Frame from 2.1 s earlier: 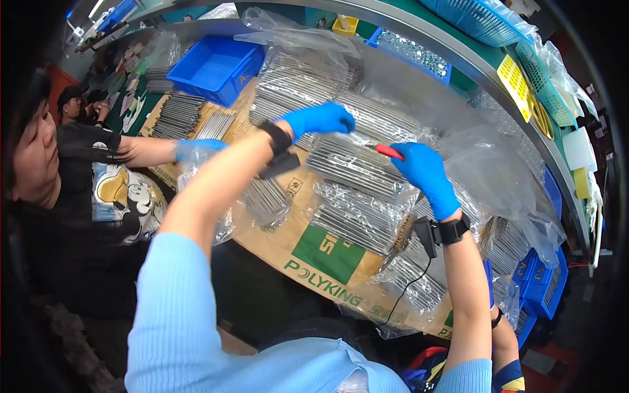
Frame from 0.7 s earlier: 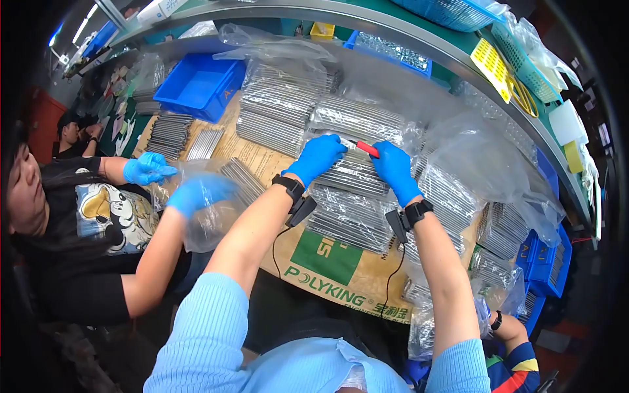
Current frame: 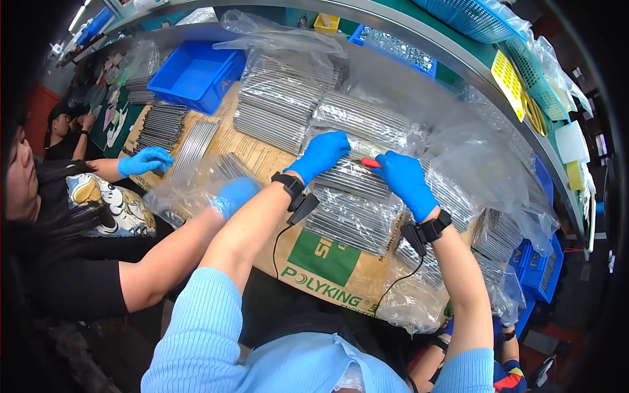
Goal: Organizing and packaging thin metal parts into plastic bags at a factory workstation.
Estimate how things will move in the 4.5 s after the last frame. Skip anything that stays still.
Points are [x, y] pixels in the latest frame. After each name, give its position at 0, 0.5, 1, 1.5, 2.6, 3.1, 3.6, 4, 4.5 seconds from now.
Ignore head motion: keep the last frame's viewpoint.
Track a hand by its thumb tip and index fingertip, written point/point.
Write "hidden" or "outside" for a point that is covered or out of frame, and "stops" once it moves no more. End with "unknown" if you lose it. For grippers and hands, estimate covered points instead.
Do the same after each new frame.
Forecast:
red utility knife: [369, 162] [377, 160] [400, 149] [414, 195] [410, 123] [414, 120] [428, 211] [383, 168] [366, 162]
clear bag of metal rods: [352, 177] [356, 173] [349, 170] [341, 205] [323, 247] stops
clear bag of metal rods: [362, 121] [362, 121] [362, 121] [362, 121] [368, 122] [371, 128] [351, 166] [348, 172] [343, 185]
left hand: [347, 151]/[348, 149] [351, 135]/[349, 131] [324, 133]/[323, 138] [304, 143]/[312, 143] [360, 99]/[351, 95] [370, 106]/[353, 107] [323, 142]/[319, 129] [350, 146]/[338, 148] [340, 165]/[332, 159]
right hand: [378, 167]/[382, 164] [387, 170]/[389, 163] [391, 156]/[395, 158] [403, 185]/[399, 187] [405, 125]/[409, 125] [407, 126]/[409, 131] [415, 212]/[415, 210] [386, 170]/[386, 155] [367, 166]/[367, 161]

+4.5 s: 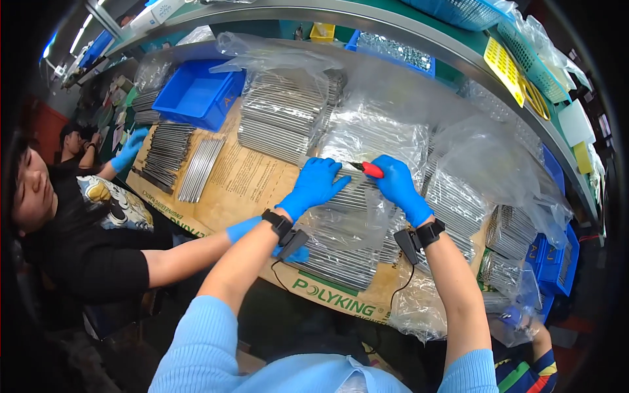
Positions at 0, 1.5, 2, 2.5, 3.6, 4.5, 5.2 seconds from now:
red utility knife: [371, 170] [376, 198] [365, 268] [367, 281] [331, 223] [329, 247] [305, 283]
clear bag of metal rods: [349, 195] [356, 195] [359, 190] [374, 203] [367, 200] [346, 195] [346, 195]
left hand: [345, 175]/[336, 169] [364, 173]/[356, 168] [348, 176]/[346, 176] [359, 188]/[361, 183] [355, 181]/[353, 176] [315, 161]/[317, 138] [307, 164]/[315, 170]
right hand: [372, 174]/[371, 169] [379, 202]/[380, 190] [365, 279]/[361, 273] [365, 289]/[358, 284] [330, 218]/[334, 210] [322, 241]/[328, 237] [297, 283]/[303, 276]

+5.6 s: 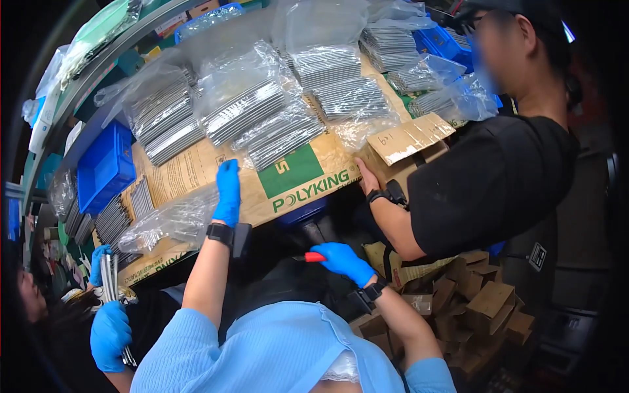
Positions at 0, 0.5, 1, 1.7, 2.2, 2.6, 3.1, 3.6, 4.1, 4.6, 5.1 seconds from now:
red utility knife: [313, 257] [384, 330] hidden hidden [385, 325] [385, 339] [385, 337] [383, 331] [385, 344] [388, 336] [393, 337]
empty crumpled plastic bag: [364, 133] [364, 133] [361, 103] [321, 46] [314, 46] hidden hidden hidden hidden hidden hidden
left hand: [236, 161]/[237, 161] [333, 156]/[331, 133] [347, 116]/[347, 110] [313, 68]/[305, 68] [287, 68]/[292, 72] [267, 230]/[276, 231] [224, 337]/[230, 337] [243, 343]/[247, 343] [234, 339]/[238, 341] [240, 341]/[243, 343] [245, 343]/[248, 347]
right hand: [320, 259]/[314, 251] [378, 332]/[378, 331] [438, 320]/[437, 321] [315, 186]/[319, 190] [378, 325]/[378, 322] [380, 342]/[379, 338] [379, 341]/[378, 344] [377, 334]/[376, 332] [376, 346]/[375, 347] [381, 339]/[381, 339] [386, 341]/[386, 338]

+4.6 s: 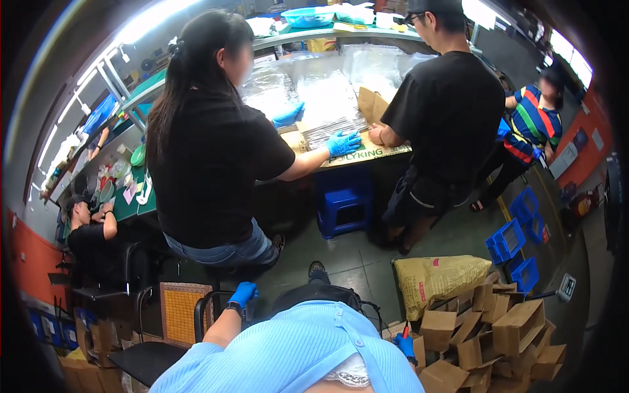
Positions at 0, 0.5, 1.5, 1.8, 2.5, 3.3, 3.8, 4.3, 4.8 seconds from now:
red utility knife: [405, 332] [411, 331] [409, 327] [413, 337] hidden hidden [382, 246] [376, 213] [387, 214]
left hand: [255, 284]/[256, 288] [258, 291]/[259, 296] [259, 292]/[262, 297] [311, 247]/[305, 232] [370, 146]/[371, 141] [382, 126]/[384, 112] [375, 126]/[380, 114] [378, 129]/[382, 108] [382, 134]/[385, 114]
right hand: [397, 334]/[396, 335] [402, 334]/[402, 333] [400, 331]/[400, 331] [403, 339]/[402, 337] [374, 363]/[375, 363] [361, 336]/[359, 338] [380, 248]/[382, 249] [378, 221]/[377, 222] [387, 218]/[389, 219]

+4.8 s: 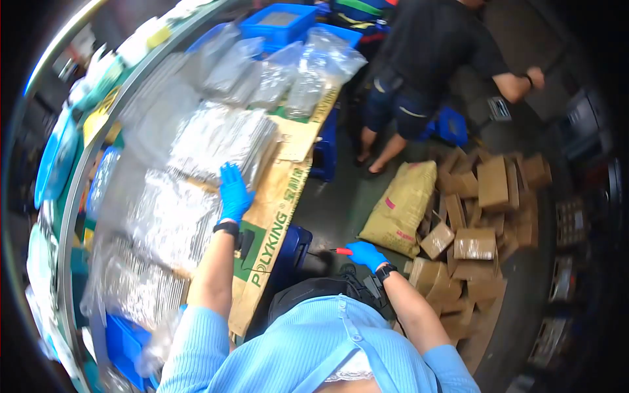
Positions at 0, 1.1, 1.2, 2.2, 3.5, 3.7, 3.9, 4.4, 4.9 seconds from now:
red utility knife: [343, 252] [269, 142] [269, 142] [267, 138] [285, 122] [282, 132] [284, 132] [290, 133] [283, 140]
large clear plastic outer bag: [236, 147] [236, 147] [236, 147] [235, 157] [245, 162] stops
left hand: [252, 189]/[233, 165] [262, 168]/[248, 168] [262, 167]/[248, 167] [259, 158]/[254, 162] [246, 192]/[248, 201] [244, 195]/[248, 200] [247, 191]/[254, 195] stops
right hand: [348, 255]/[348, 253] [272, 141]/[267, 136] [271, 142]/[267, 137] [272, 137]/[268, 134] [276, 130]/[279, 133] [274, 136]/[277, 138] [274, 137]/[279, 139] [276, 129]/[281, 131] [274, 133]/[277, 137]

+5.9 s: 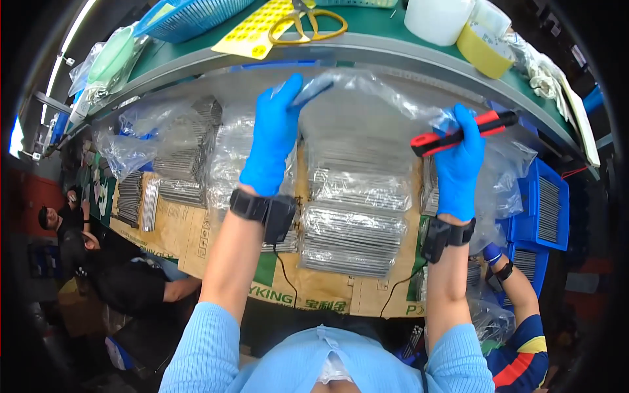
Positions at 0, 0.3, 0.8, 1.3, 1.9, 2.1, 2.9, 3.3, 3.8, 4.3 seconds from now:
red utility knife: [462, 134] [463, 164] [404, 253] [399, 258] [389, 299] [393, 294] [390, 310] [388, 300] [391, 296] [381, 320]
large clear plastic outer bag: [366, 113] [361, 98] [361, 98] [361, 98] [361, 98] [361, 98] [361, 98] [361, 98] [361, 98] hidden
clear bag of metal rods: [352, 231] [352, 231] [356, 224] [356, 224] [343, 276] [343, 279] [338, 296] [340, 292] stops
left hand: [301, 82]/[316, 85] [325, 161]/[329, 157] [318, 232]/[309, 224] [324, 234]/[314, 217] [309, 273]/[302, 255] [305, 267]/[300, 254] [297, 290]/[292, 295] [304, 281]/[296, 289] [306, 268]/[306, 276] [301, 301]/[294, 301]
right hand: [462, 111]/[461, 120] [455, 147]/[447, 144] [396, 250]/[402, 246] [387, 252]/[390, 254] [378, 293]/[380, 296] [382, 294]/[383, 296] [377, 306]/[379, 306] [377, 300]/[380, 300] [380, 296]/[383, 302] [373, 316]/[378, 320]

